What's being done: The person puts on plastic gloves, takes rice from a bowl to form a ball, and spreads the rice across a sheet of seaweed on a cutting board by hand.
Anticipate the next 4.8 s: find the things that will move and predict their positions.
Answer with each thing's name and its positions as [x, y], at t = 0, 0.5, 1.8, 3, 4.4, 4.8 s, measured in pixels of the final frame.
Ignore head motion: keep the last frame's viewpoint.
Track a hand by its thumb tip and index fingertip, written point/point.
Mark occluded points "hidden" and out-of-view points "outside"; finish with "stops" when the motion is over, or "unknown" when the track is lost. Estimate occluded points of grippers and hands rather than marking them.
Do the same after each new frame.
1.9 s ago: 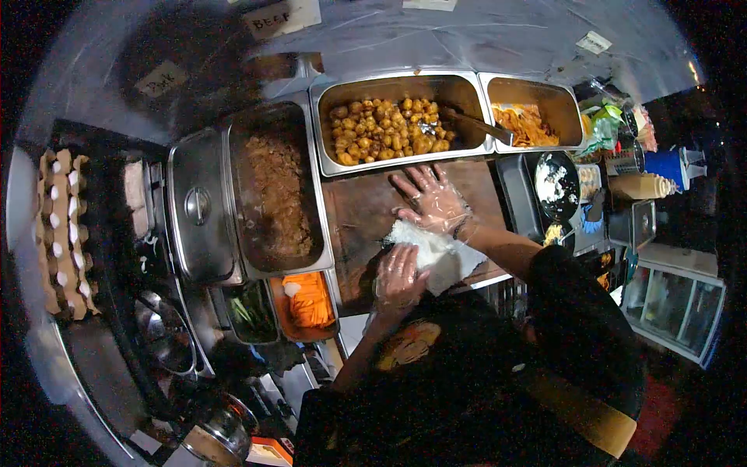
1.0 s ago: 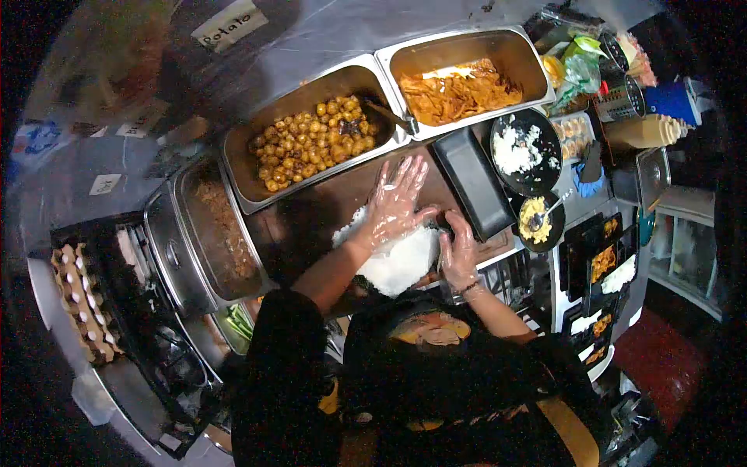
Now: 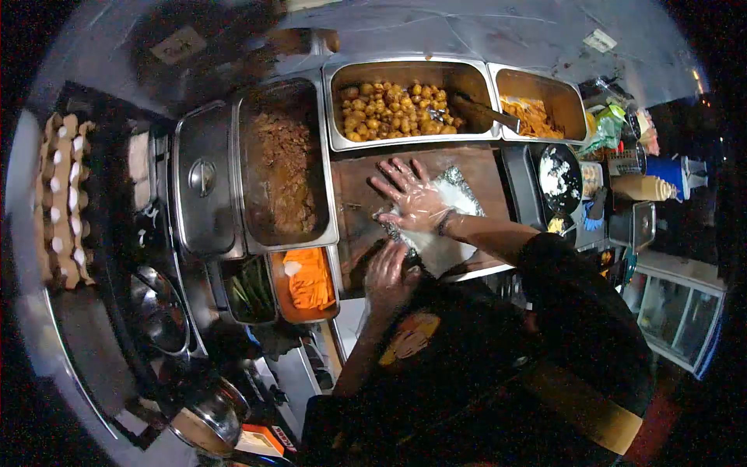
seaweed sheet covered with white rice: [432, 222] [444, 225] [439, 231] [439, 226] [447, 231] [449, 229]
left hand: [418, 269]/[405, 242] [468, 223]/[449, 179] [445, 240]/[400, 219] [445, 226]/[389, 216] [481, 211]/[477, 168] [424, 180]/[430, 172]
right hand: [381, 214]/[375, 175] [499, 192]/[491, 181] [403, 175]/[390, 155] [441, 182]/[426, 186] [496, 247]/[501, 234] [489, 229]/[489, 232]

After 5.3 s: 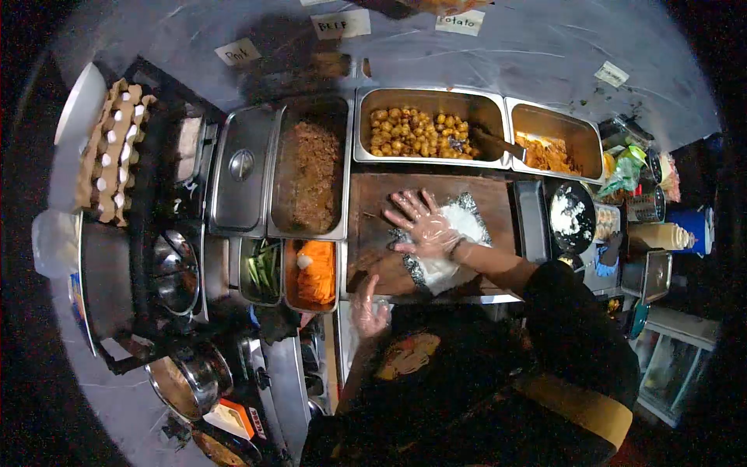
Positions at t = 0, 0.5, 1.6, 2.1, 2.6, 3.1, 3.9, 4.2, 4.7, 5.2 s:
seaweed sheet covered with white rice: [440, 242] [442, 246] [456, 240] [454, 243] [457, 239] [448, 240] [431, 244] stops
left hand: [383, 297]/[375, 275] [464, 260]/[436, 220] [407, 263]/[407, 243] [470, 262]/[451, 227] [488, 217]/[467, 181] [408, 237]/[395, 231] [426, 200]/[416, 193] [455, 252]/[436, 212] [458, 261]/[444, 213] [490, 251]/[476, 209]
right hand: [397, 244]/[387, 208] [479, 203]/[475, 189] [439, 239]/[450, 203] [446, 188]/[445, 174] [506, 265]/[505, 260] [482, 201]/[492, 188] [476, 276]/[477, 271] [474, 231]/[479, 208] [477, 275]/[466, 254] [497, 257]/[497, 242]

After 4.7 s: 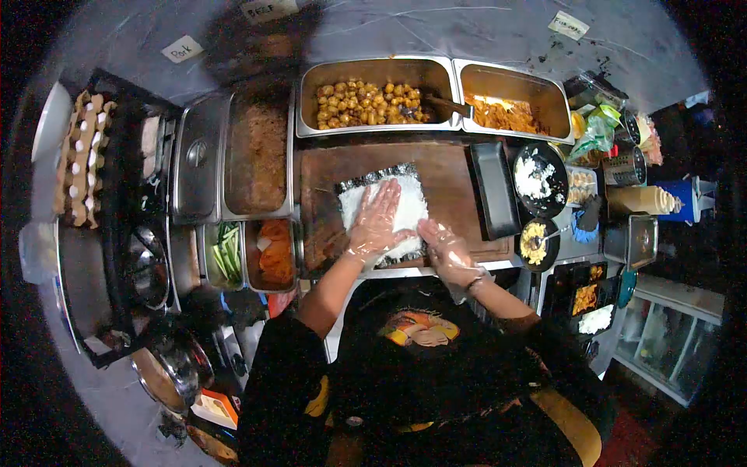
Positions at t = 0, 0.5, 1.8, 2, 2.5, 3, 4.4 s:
left hand: [415, 230]/[395, 182] [449, 218]/[431, 175] [399, 230]/[394, 211] [401, 238]/[400, 223] [386, 250]/[385, 241] [431, 246]/[426, 234] [364, 246]/[353, 233]
right hand: [437, 244]/[422, 223] [456, 223]/[455, 207] [568, 162]/[561, 182] [564, 162]/[554, 179] [419, 237]/[421, 227] [439, 241]/[432, 229] [381, 231]/[383, 190]

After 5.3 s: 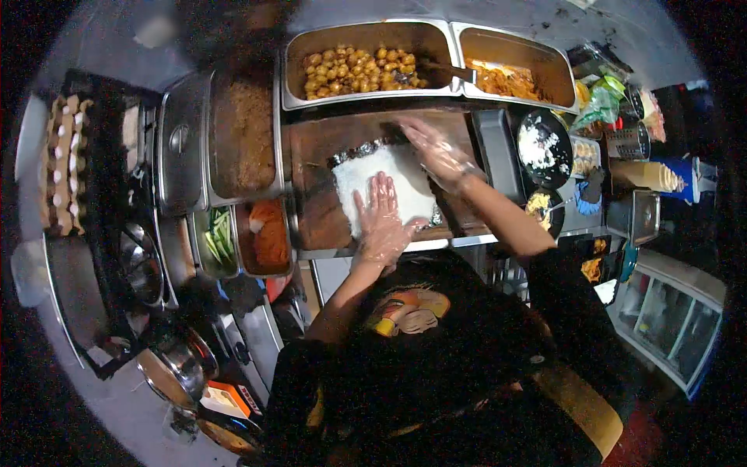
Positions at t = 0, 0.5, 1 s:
left hand: [425, 215]/[387, 175] [452, 155]/[423, 117] [367, 210]/[331, 182]
right hand: [409, 132]/[399, 118] [441, 205]/[453, 180] [366, 151]/[381, 110]

